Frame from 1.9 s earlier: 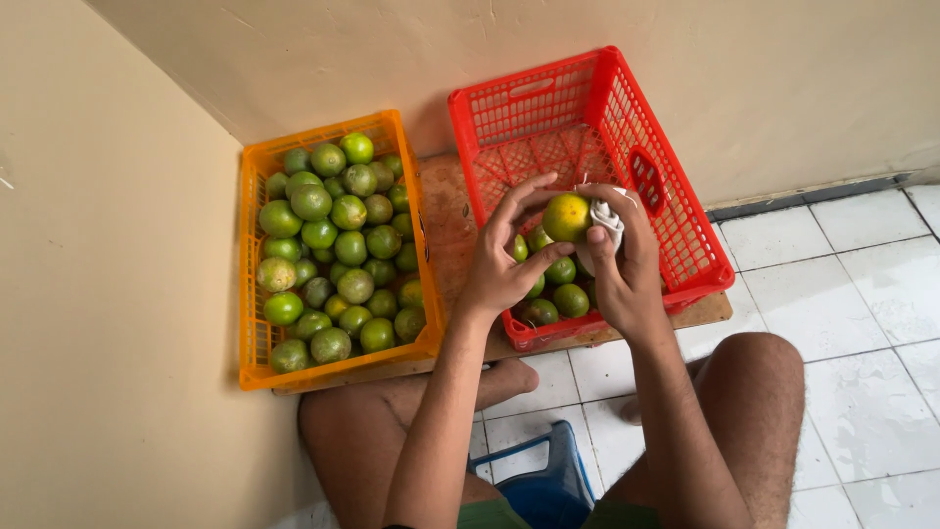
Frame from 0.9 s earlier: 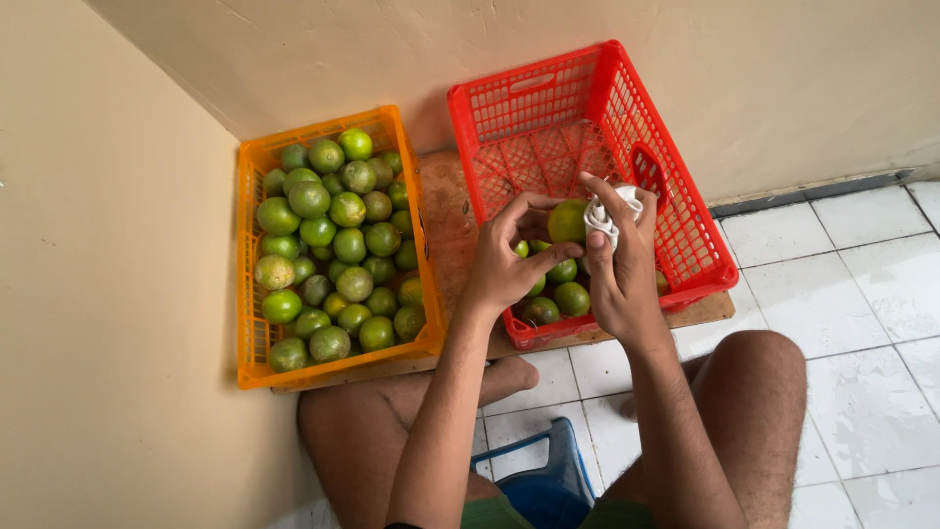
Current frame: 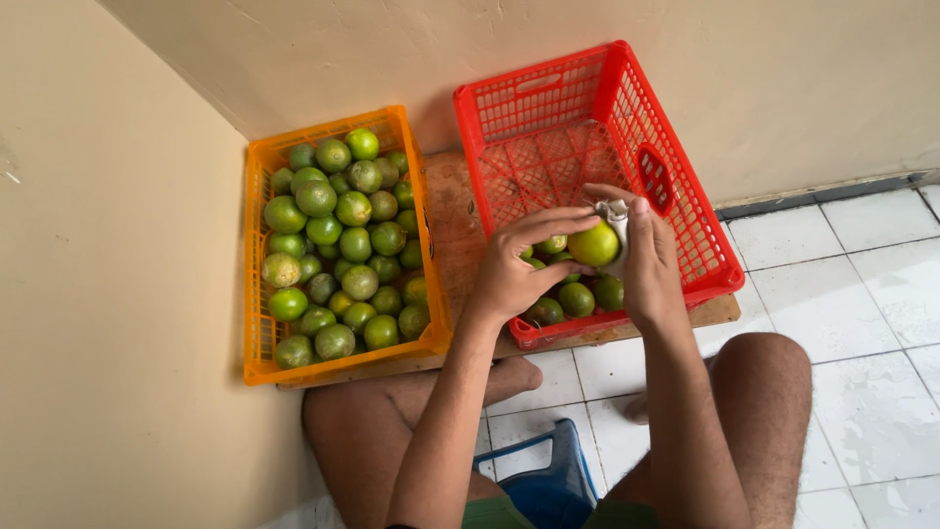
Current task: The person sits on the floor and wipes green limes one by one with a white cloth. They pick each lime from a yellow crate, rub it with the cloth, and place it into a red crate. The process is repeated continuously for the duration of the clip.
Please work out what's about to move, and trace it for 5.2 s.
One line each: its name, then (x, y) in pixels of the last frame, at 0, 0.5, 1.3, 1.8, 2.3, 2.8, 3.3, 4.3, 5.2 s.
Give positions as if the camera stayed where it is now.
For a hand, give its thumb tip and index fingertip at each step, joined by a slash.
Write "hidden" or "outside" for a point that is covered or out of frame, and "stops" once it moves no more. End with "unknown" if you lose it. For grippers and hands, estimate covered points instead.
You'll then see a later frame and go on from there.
white cloth: (614, 229) (606, 231) (622, 244) (612, 223) (597, 259) (611, 242) (626, 226) (779, 221) (769, 222)
yellow-green lime: (592, 242) (574, 227) (587, 236) (576, 225) (569, 220) (584, 231) (592, 237) (626, 214) (629, 227)
left hand: (595, 267)/(598, 219) (594, 250)/(580, 197) (581, 258)/(583, 205) (590, 249)/(573, 206) (579, 248)/(547, 206) (597, 264)/(575, 212) (602, 266)/(599, 208) (634, 233)/(626, 199) (625, 246)/(627, 211)
right hand: (639, 200)/(585, 184) (628, 220)/(590, 183) (651, 212)/(582, 191) (585, 234)/(570, 202) (621, 218)/(569, 189) (642, 208)/(585, 182) (642, 191)/(610, 175) (802, 203)/(764, 184) (799, 202)/(764, 182)

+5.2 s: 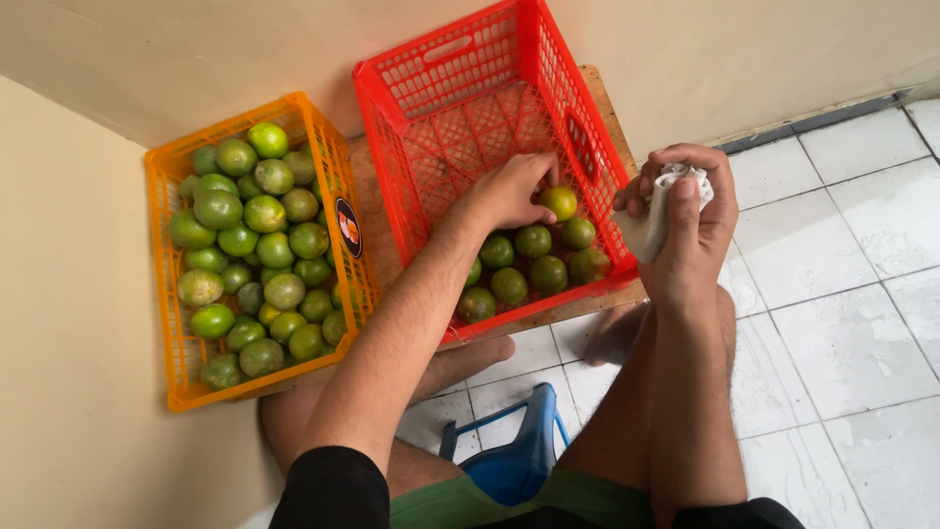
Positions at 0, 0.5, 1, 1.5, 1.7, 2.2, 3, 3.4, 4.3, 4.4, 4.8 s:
left hand: (554, 224)/(553, 186) (554, 231)/(560, 191) (556, 232)/(577, 187) (561, 233)/(586, 224) (582, 240)/(589, 218) (570, 209)/(577, 189) (561, 242)/(580, 209) (570, 234)/(583, 181) (550, 216)/(557, 167) (548, 216)/(555, 168) (544, 210)/(576, 210)
right hand: (689, 183)/(660, 158) (670, 181)/(642, 157) stops

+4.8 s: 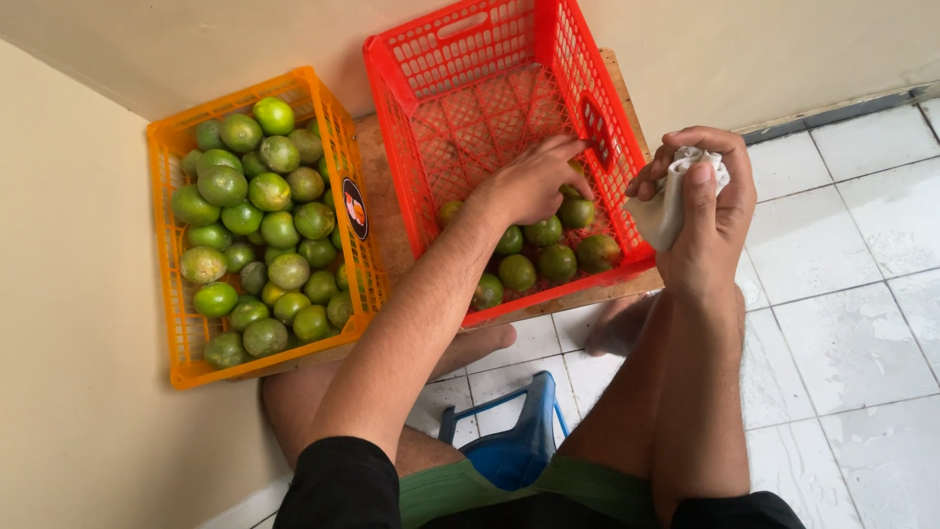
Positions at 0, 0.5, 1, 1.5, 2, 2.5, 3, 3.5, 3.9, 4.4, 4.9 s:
white cloth: (677, 193) (676, 192) (675, 192) (676, 191) (677, 189) (594, 205) (523, 218) (520, 224) (523, 223) (527, 219) (536, 217)
green lime with yellow patch: hidden hidden hidden hidden (344, 280) (344, 280) (344, 280) (344, 280) (354, 274) (303, 259) (398, 218)
left hand: (557, 196)/(590, 197) (558, 205)/(597, 218) (560, 207)/(596, 217) (559, 206)/(592, 220) (554, 172)/(580, 168) (285, 246)/(290, 227) (320, 280)/(302, 259) (354, 276)/(355, 265) (370, 288)/(365, 255) (331, 276)/(317, 236) (434, 239)/(422, 180)
right hand: (704, 166)/(673, 140) (705, 165)/(675, 139) (705, 166)/(675, 137) (707, 164)/(678, 138) (706, 158)/(676, 133) (605, 170)/(599, 155) (504, 185)/(510, 173) (502, 191)/(506, 177) (509, 192)/(511, 182) (509, 196)/(508, 182) (520, 190)/(512, 174)

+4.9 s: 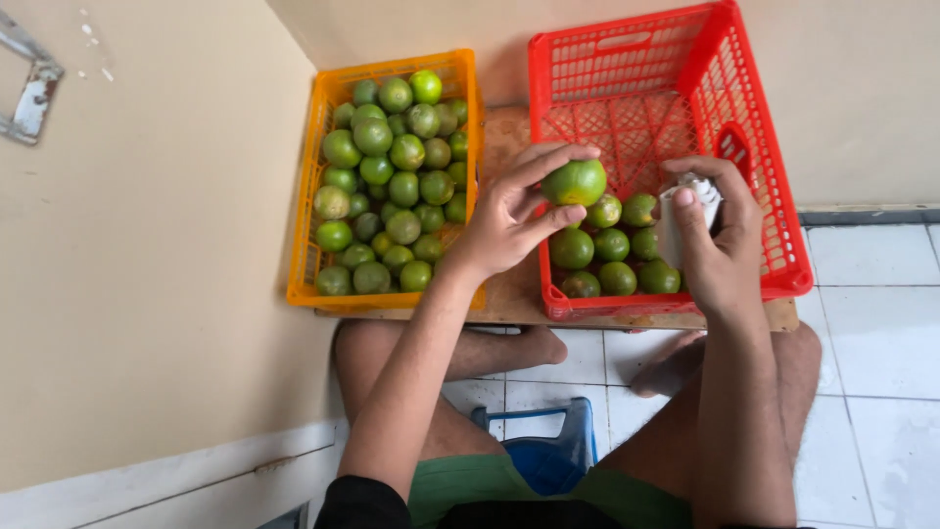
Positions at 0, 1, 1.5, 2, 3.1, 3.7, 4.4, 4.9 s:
white cloth: (684, 215) (707, 195) (672, 202) (649, 178) (650, 186) (653, 187) (653, 189) (669, 190)
green lime with yellow patch: (574, 181) (638, 195) (628, 212) (608, 189) (608, 193) (610, 196) (612, 200) (622, 201)
left hand: (586, 212)/(594, 156) (643, 226)/(640, 156) (642, 241)/(645, 185) (630, 211)/(627, 156) (631, 213)/(627, 163) (631, 215)/(629, 164) (632, 216)/(631, 164) (638, 223)/(635, 168)
right hand: (680, 186)/(668, 172) (672, 206)/(751, 148) (655, 206)/(655, 163) (634, 174)/(628, 134) (633, 183)/(628, 149) (633, 182)/(629, 148) (637, 187)/(630, 153) (654, 181)/(641, 155)

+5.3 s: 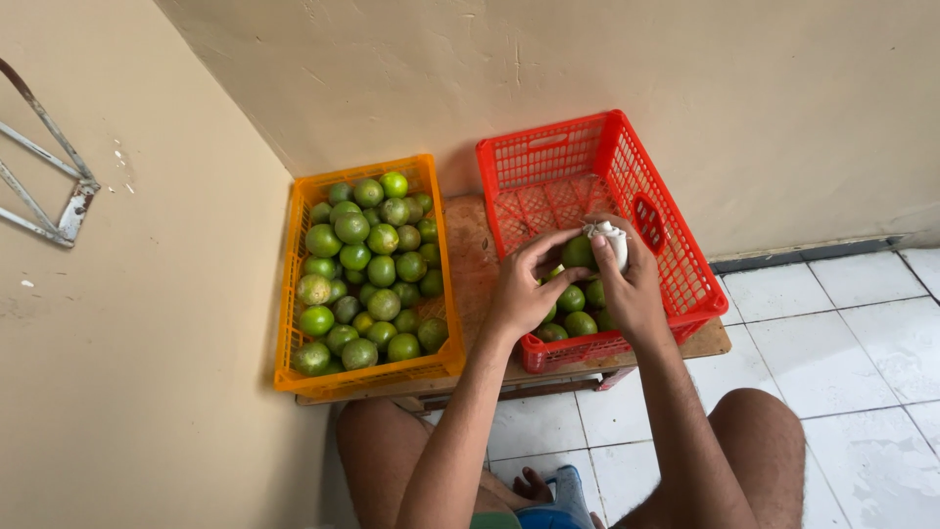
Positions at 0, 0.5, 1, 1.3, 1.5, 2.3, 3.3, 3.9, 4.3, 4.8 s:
white cloth: (611, 242) (605, 244) (607, 243) (619, 237) (612, 241) (615, 248) (606, 243) (617, 238) (592, 230) (591, 233)
left hand: (592, 270)/(583, 229) (587, 266)/(580, 228) (590, 268)/(583, 231) (593, 271)/(586, 233) (592, 270)/(585, 234) (579, 262)/(570, 222) (592, 274)/(567, 251) (587, 266)/(587, 232) (570, 253)/(564, 222) (577, 259)/(564, 222)
right hand: (596, 238)/(584, 218) (587, 241)/(580, 217) (588, 238)/(584, 218) (610, 224)/(593, 222) (598, 230)/(583, 216) (593, 231)/(580, 227) (609, 243)/(590, 214) (626, 232)/(637, 219) (582, 250)/(587, 215) (591, 250)/(584, 219)

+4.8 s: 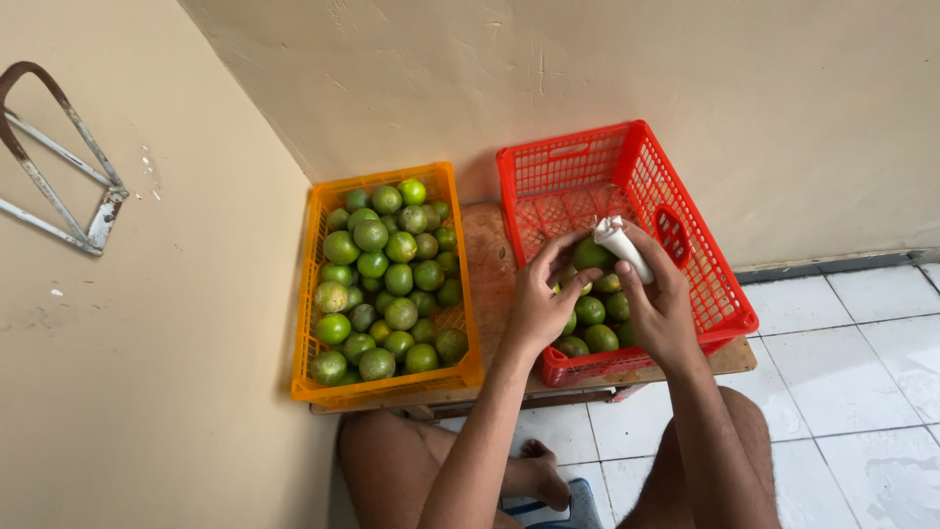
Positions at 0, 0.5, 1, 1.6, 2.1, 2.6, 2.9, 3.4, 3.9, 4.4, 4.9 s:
left hand: (605, 271)/(592, 233) (606, 275)/(591, 241) (598, 273)/(587, 236) (612, 288)/(599, 246) (610, 282)/(590, 233) (611, 277)/(593, 244) (612, 282)/(593, 233) (615, 283)/(594, 260) (615, 280)/(590, 238) (614, 287)/(593, 251) (604, 276)/(589, 237)
right hand: (621, 262)/(614, 230) (626, 251)/(616, 216) (623, 264)/(622, 233) (626, 262)/(620, 232) (625, 265)/(615, 231) (620, 262)/(612, 225) (636, 250)/(621, 222) (624, 268)/(614, 233) (598, 280)/(617, 220) (625, 258)/(610, 227) (614, 273)/(619, 227)

